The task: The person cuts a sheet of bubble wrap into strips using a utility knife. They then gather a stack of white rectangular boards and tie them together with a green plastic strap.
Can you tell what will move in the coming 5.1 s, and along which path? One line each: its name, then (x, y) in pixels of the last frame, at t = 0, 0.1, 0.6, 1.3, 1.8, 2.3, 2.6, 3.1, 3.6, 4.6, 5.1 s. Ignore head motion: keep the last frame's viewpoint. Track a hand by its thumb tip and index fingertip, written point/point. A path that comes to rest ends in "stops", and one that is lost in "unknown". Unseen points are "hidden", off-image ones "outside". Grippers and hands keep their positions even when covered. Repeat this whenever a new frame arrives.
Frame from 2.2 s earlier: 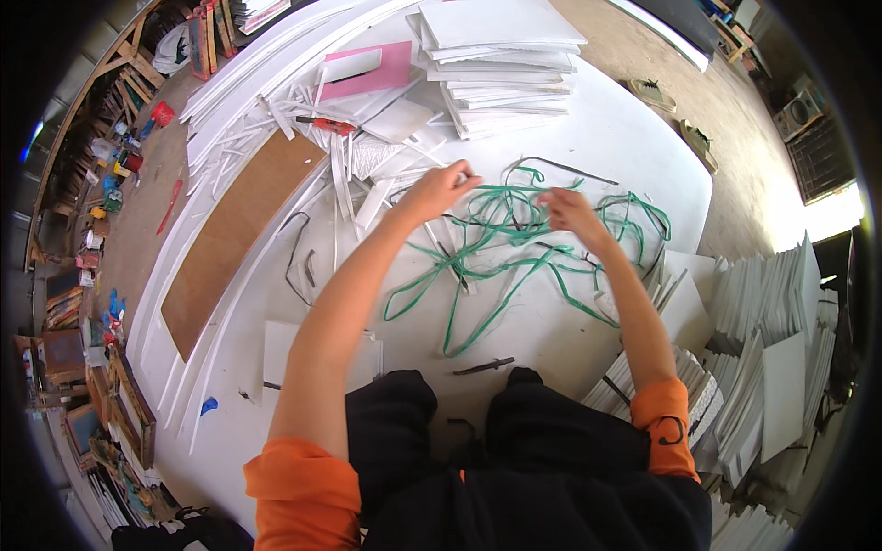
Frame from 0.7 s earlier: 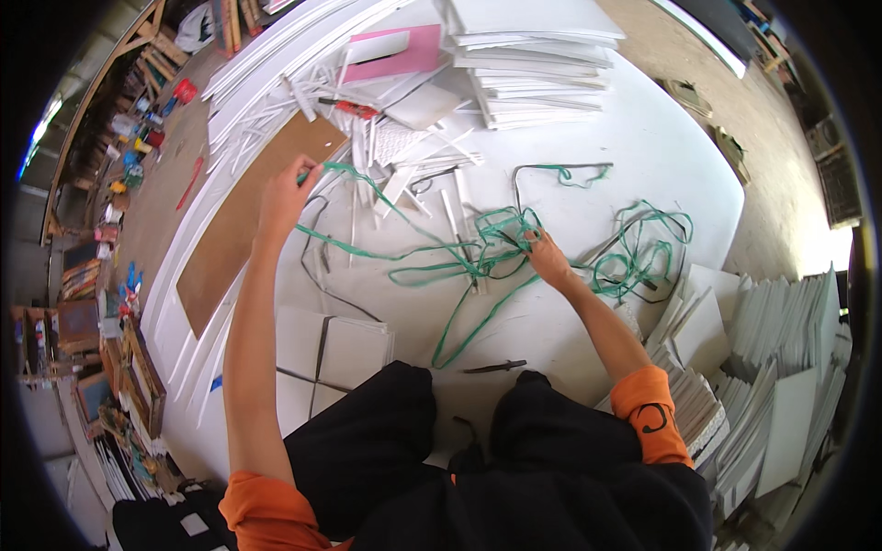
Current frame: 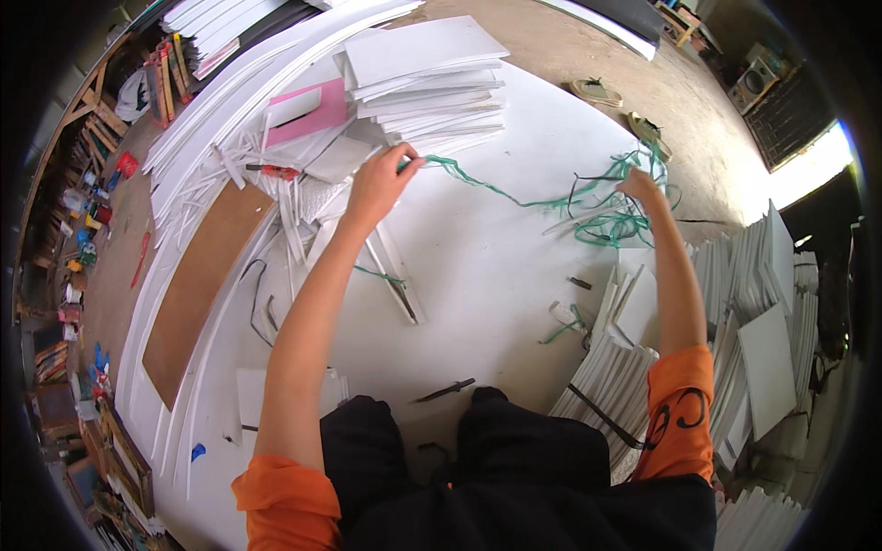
long green plastic strap: (489, 189) (468, 209) (374, 198) (382, 308) (403, 269) (341, 249) (383, 261) (382, 266) (325, 282) stops
tangled bunch of green straps: (623, 209) (606, 199) (598, 202) stops
batch of white boards: (423, 51) (423, 51) (423, 51) (423, 51) (423, 51) (423, 51) (423, 51) (423, 51) (423, 51) (421, 101) (412, 205)
left hand: (422, 162)/(411, 161) (419, 178)/(406, 176) (256, 218)/(248, 220) (295, 263)/(287, 248) (390, 270)/(383, 274) (194, 274)/(191, 279) (264, 275)/(258, 264) (336, 296)/(333, 286) (296, 177)/(287, 161) (399, 172)/(357, 148) (378, 206)/(353, 175)
right hand: (614, 189)/(627, 168) (539, 193)/(552, 170) (548, 194)/(552, 199) (490, 242)/(496, 245) (469, 262)/(481, 265) (554, 220)/(557, 234) (537, 246)/(549, 236) (498, 267)/(495, 248) (527, 114)/(537, 107) (461, 107)/(494, 117) (438, 217)/(461, 189)

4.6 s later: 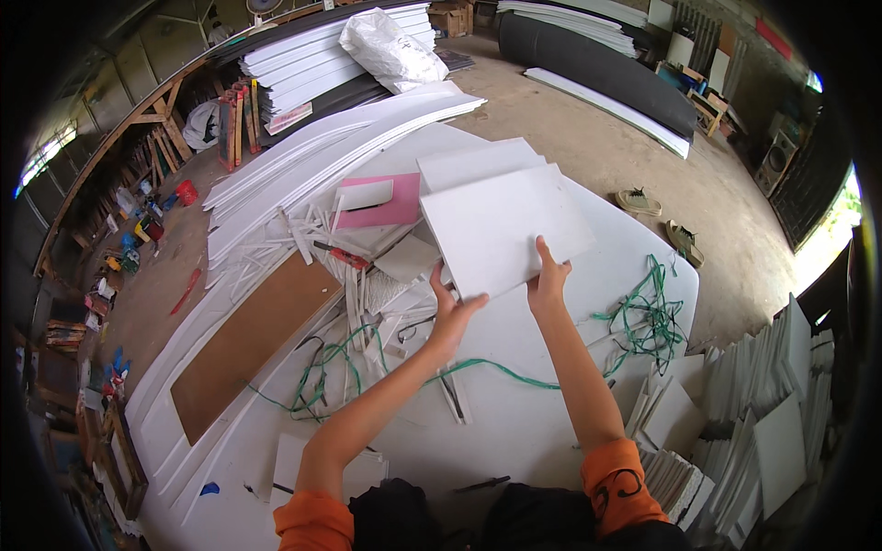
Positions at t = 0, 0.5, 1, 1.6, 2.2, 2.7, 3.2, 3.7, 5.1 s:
batch of white boards: (504, 227) (486, 322) (483, 338) (473, 375) (473, 375) (473, 375) (473, 375) hidden hidden
batch of white boards: (475, 160) (475, 160) (475, 160) (475, 160) (486, 175) (497, 289) (488, 351) (477, 366) (470, 384)
left hand: (481, 293)/(443, 261) (455, 318)/(433, 284) (458, 349)/(436, 326) (417, 299)/(398, 285) (449, 202)/(421, 205) (411, 289)/(410, 284) (454, 368)/(429, 340) (451, 375)/(431, 361) (431, 203)/(424, 208)
right hand: (538, 237)/(562, 243) (507, 336)/(528, 311) (503, 346)/(534, 325) (563, 260)/(584, 246) (512, 202)/(538, 196) (533, 318)/(543, 300) (514, 367)/(538, 344) (502, 366)/(523, 352) (540, 206)/(556, 203)

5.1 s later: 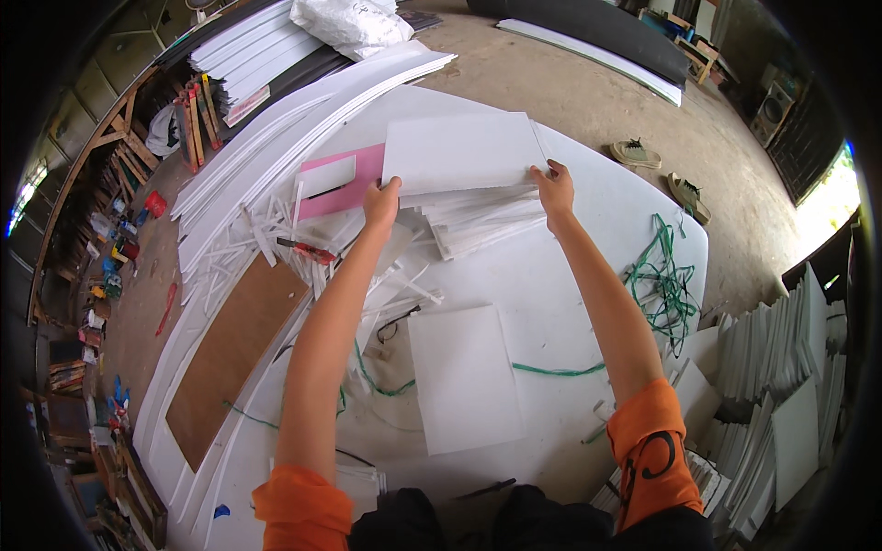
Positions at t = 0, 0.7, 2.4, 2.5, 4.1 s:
batch of white boards: (464, 377) (464, 377) (497, 360) (503, 357) hidden
batch of white boards: (462, 152) (481, 230) (512, 361) (517, 358) (467, 384)
batch of white boards: hidden hidden (454, 177) (454, 177) (472, 148)
left hand: (396, 176)/(391, 183) (380, 219)/(332, 179) (498, 394)/(455, 358) (505, 396)/(463, 356) (421, 185)/(393, 179)
right hand: (530, 167)/(550, 161) (600, 229)/(618, 203) (530, 364)/(535, 337) (534, 363)/(538, 337) (533, 152)/(557, 141)

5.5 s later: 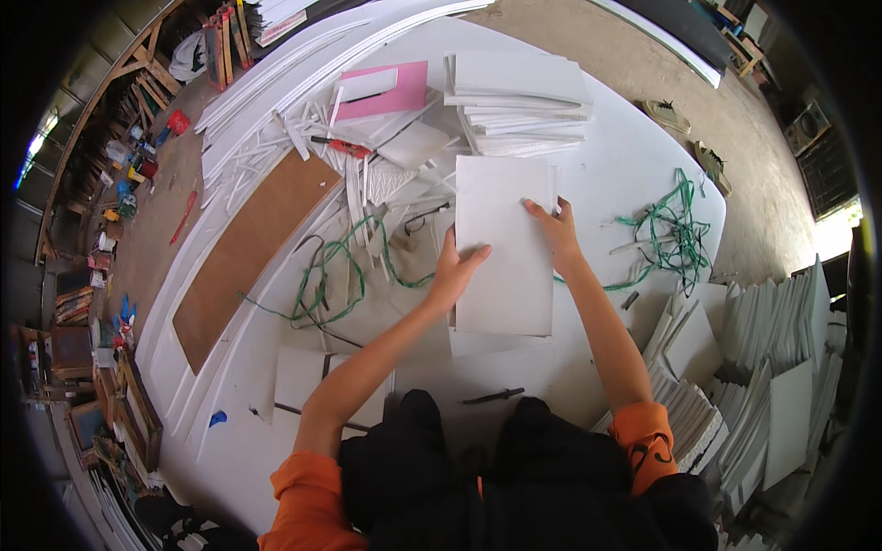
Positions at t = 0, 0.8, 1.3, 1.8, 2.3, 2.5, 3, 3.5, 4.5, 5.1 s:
batch of white boards: (504, 245) (489, 273) (489, 273) (489, 273) hidden hidden hidden hidden hidden hidden
batch of white boards: (517, 76) (517, 76) (505, 74) (524, 190) (497, 274) (488, 273) (485, 277) (485, 277) hidden hidden
batch of white boards: hidden hidden hidden (510, 80) (510, 80) (510, 80) (511, 79) (515, 73) (493, 273) (487, 281)
left hand: (488, 247)/(465, 224) (460, 111)/(428, 95) (453, 81)/(437, 92) (440, 217)/(442, 209) (479, 268)/(442, 239) (474, 272)/(432, 247) (461, 104)/(437, 101) (469, 114)/(451, 103) (461, 257)/(435, 239) (464, 118)/(437, 112)
right hand: (526, 204)/(550, 200) (583, 101)/(599, 98) (565, 87)/(584, 83) (559, 185)/(581, 189) (506, 247)/(531, 223) (502, 251)/(535, 228) (578, 104)/(596, 108) (574, 85)/(610, 99) (520, 198)/(537, 179) (581, 114)/(596, 115)

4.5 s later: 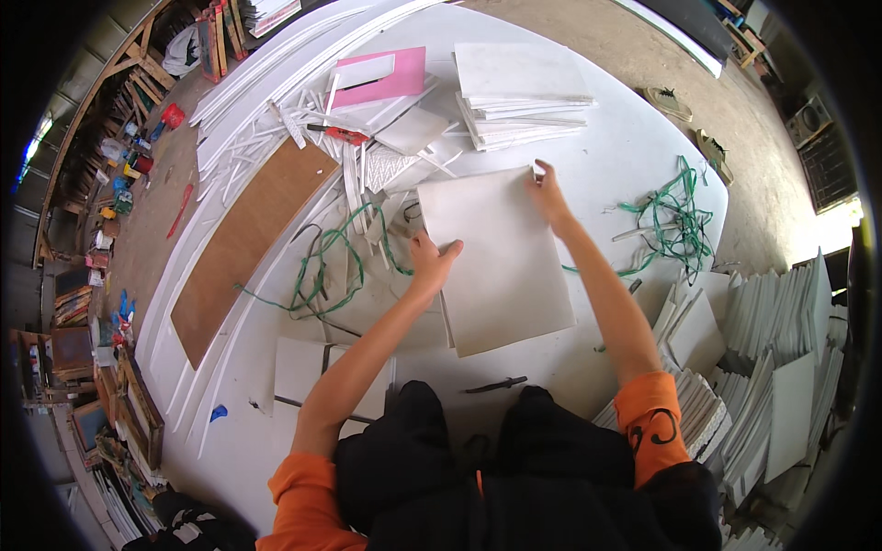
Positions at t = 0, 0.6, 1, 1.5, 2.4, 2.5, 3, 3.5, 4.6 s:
batch of white boards: (521, 72) (522, 71) (519, 76) (511, 99) (492, 250) (491, 248) (489, 259) stops
batch of white boards: hidden hidden hidden hidden (522, 80) (522, 80) (526, 78) (523, 79) (504, 227)
left hand: (462, 243)/(435, 225) (464, 102)/(436, 97) (463, 105)/(450, 95) (389, 83)/(401, 88) (460, 261)/(425, 236) (455, 254)/(416, 230) (475, 108)/(454, 106) (478, 93)/(473, 101) (460, 218)/(427, 183)
right hand: (522, 183)/(539, 164) (583, 100)/(598, 101) (575, 94)/(597, 89) (606, 91)/(626, 90) (523, 232)/(550, 204) (531, 224)/(554, 204) (583, 102)/(597, 102) (579, 92)/(585, 97) (540, 197)/(557, 175)

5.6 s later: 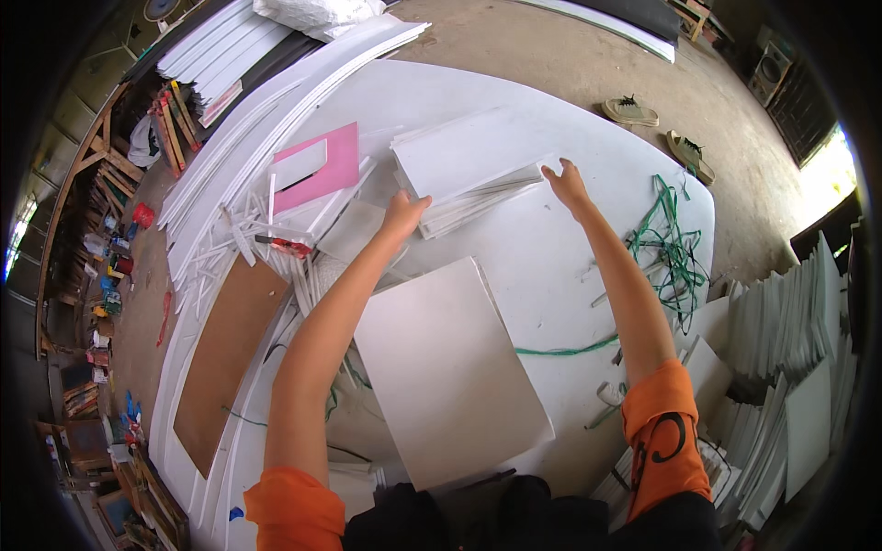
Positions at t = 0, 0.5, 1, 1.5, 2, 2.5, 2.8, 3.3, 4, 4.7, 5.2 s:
batch of white boards: (469, 154) (469, 158) (540, 185) (464, 345) (462, 362) (446, 377) (446, 377) (446, 377) (446, 377) hidden hidden
batch of white boards: hidden hidden (432, 177) (432, 177) (432, 177) (465, 154) (465, 153) (465, 135) (422, 304) (460, 367) (468, 354)
left hand: (430, 198)/(413, 197) (417, 180)/(418, 188) (419, 253)/(431, 228) (408, 378)/(366, 323) (417, 340)/(350, 297) (425, 199)/(397, 192) (426, 201)/(405, 185) (391, 179)/(371, 178) (360, 302)/(359, 264) (411, 386)/(365, 351) (385, 373)/(360, 349)
right hand: (541, 169)/(562, 161) (540, 149)/(556, 147) (580, 180)/(581, 180) (474, 311)/(500, 260) (488, 292)/(515, 260) (534, 169)/(547, 157) (530, 160)/(545, 148) (534, 122)/(560, 116) (508, 188)/(538, 157) (489, 330)/(517, 284) (554, 301)/(554, 277)

